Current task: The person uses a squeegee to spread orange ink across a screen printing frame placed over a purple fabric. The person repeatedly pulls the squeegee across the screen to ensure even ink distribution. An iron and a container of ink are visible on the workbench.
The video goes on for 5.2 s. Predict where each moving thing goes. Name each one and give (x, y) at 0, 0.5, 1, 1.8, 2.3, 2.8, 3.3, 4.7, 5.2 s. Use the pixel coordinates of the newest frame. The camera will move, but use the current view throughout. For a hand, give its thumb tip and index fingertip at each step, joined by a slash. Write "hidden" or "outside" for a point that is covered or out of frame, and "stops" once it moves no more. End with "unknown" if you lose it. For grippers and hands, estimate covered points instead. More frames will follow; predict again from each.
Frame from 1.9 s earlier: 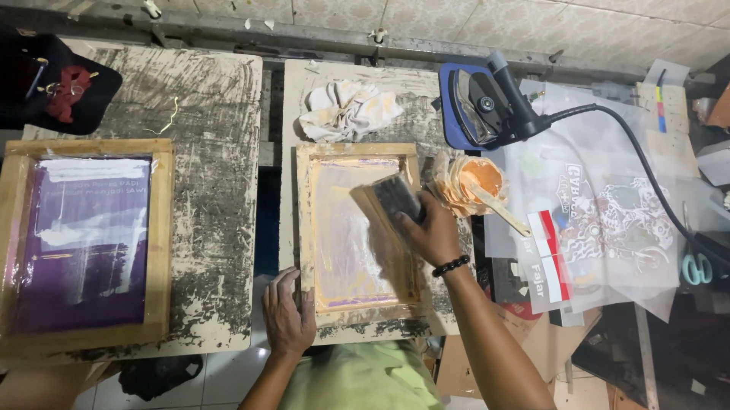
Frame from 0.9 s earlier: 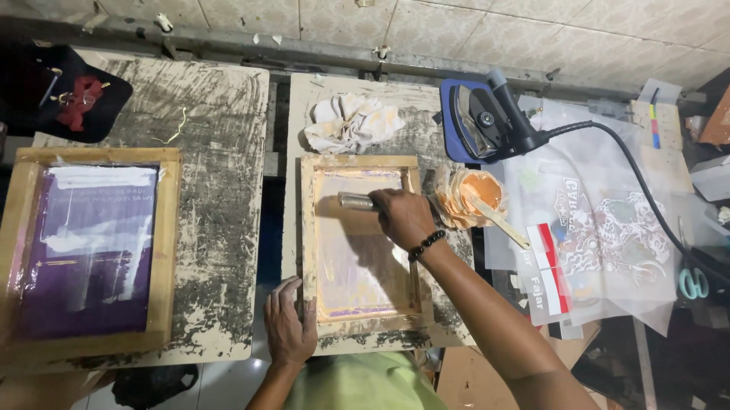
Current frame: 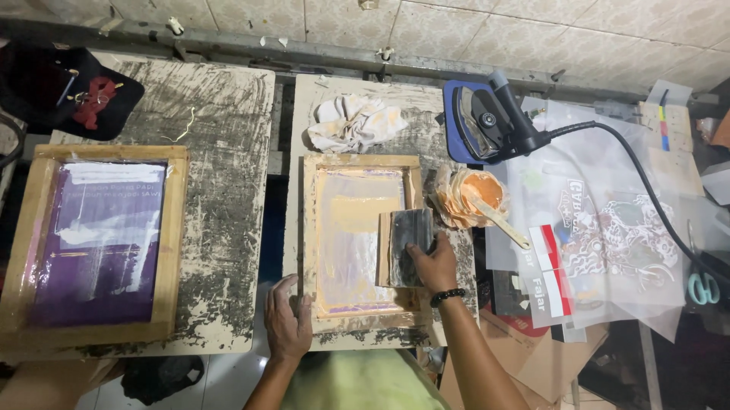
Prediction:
metal-handled squeegee: (407, 247) (404, 245) (404, 245) (404, 245) (410, 239) (421, 219) (413, 236) (384, 200) (366, 241)
left hand: (304, 296)/(294, 278) (309, 308)/(280, 287) (306, 310)/(288, 290) (304, 310)/(298, 292) (299, 306)/(290, 287) (305, 281)/(294, 255) (305, 305)/(295, 281) (315, 306)/(296, 273) (316, 303)/(297, 273)
right hand: (409, 245)/(424, 232) (450, 257)/(444, 256) (413, 300)/(426, 287) (418, 268)/(431, 291) (425, 263)/(434, 287) (436, 239)/(449, 266) (427, 258)/(440, 269) (392, 227)/(392, 204) (372, 258)/(359, 233)

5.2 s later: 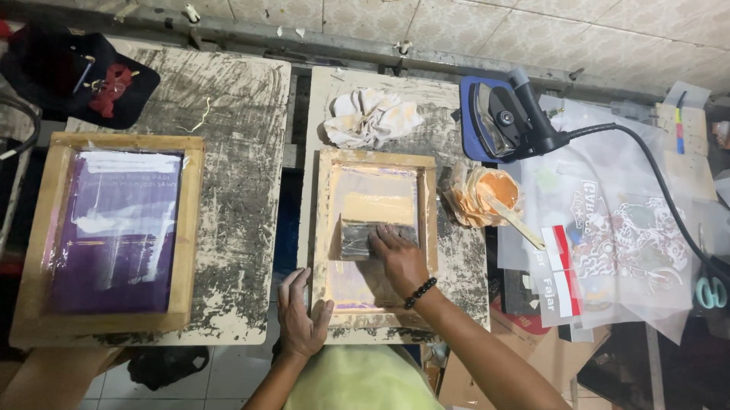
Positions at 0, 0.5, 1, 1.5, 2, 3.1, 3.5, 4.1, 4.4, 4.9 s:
metal-handled squeegee: (376, 240) (378, 186) (377, 237) (377, 224) (377, 182) (382, 195) (375, 189) (378, 203) (377, 260) (375, 194)
right hand: (382, 257)/(370, 232) (383, 186)/(373, 181) (374, 238)/(374, 234) (373, 245)/(369, 215) (373, 183)/(377, 181) (387, 191)/(380, 195) (370, 187)/(372, 187) (373, 208)/(368, 194) (374, 264)/(367, 252) (375, 190)/(371, 188)

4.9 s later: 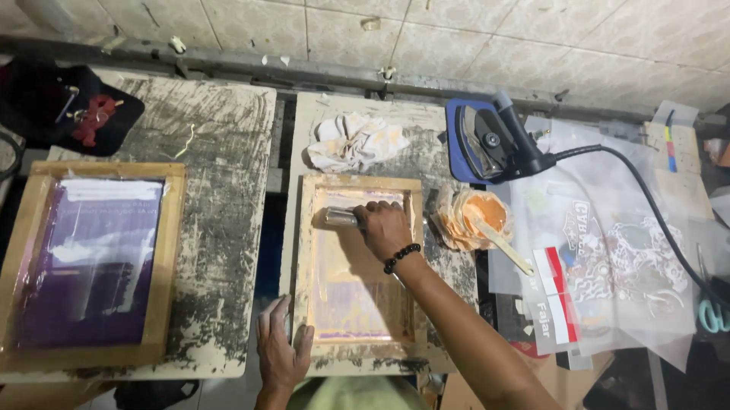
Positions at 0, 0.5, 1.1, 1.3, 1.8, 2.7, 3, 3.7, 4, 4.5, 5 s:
metal-handled squeegee: (360, 220) (371, 244) (369, 210) (363, 214) (372, 287) (364, 247) (363, 212) (365, 267) (366, 206) (370, 270) (373, 282)
right hand: (361, 216)/(356, 214) (365, 244)/(361, 233) (373, 207)/(370, 213) (361, 214)/(361, 210) (376, 295)/(371, 285) (365, 258)/(356, 236) (365, 215)/(362, 208) (368, 263)/(359, 259) (367, 205)/(365, 203) (371, 267)/(364, 264) (375, 272)/(368, 280)

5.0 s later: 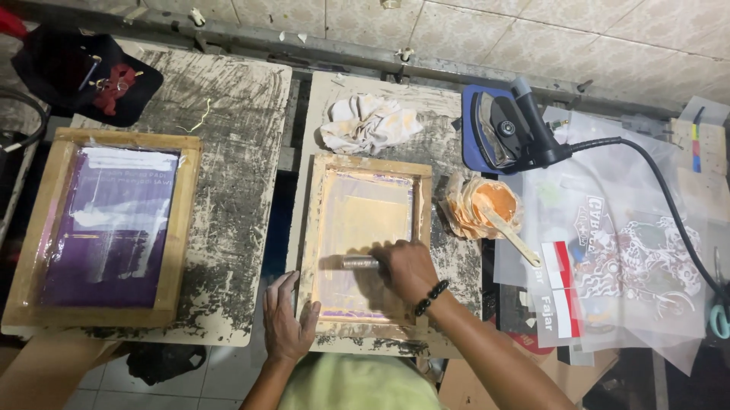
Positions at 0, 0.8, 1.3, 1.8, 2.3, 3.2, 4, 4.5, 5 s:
metal-handled squeegee: (378, 263) (354, 266) (372, 221) (379, 186) (369, 286) (378, 187) (371, 230) (382, 187) (373, 272)
right hand: (380, 254)/(373, 260) (352, 269)/(343, 257) (365, 238)/(362, 209) (375, 180)/(377, 189) (363, 296)/(358, 276) (372, 186)/(375, 181) (369, 244)/(361, 220) (376, 187)/(379, 185) (372, 269)/(369, 263)

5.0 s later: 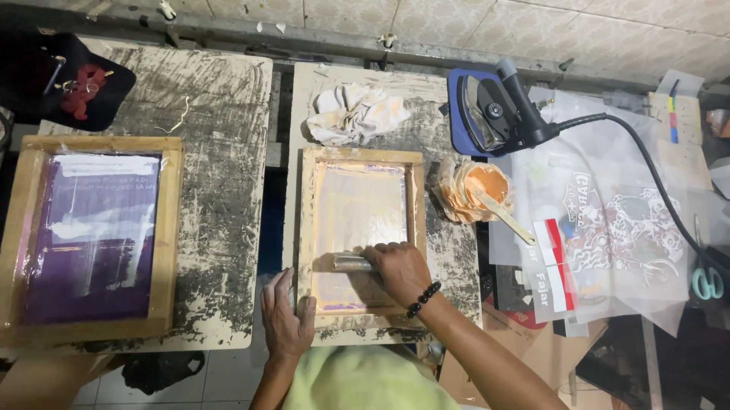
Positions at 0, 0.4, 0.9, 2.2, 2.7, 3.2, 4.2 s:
metal-handled squeegee: (370, 263) (370, 268) (364, 243) (369, 184) (366, 256) (365, 253) (371, 271)
right hand: (368, 261)/(365, 255) (365, 278)/(362, 251) (363, 249)/(355, 232) (376, 179)/(368, 183) (361, 255)/(362, 246) (360, 265)/(354, 241) (367, 273)/(366, 260)

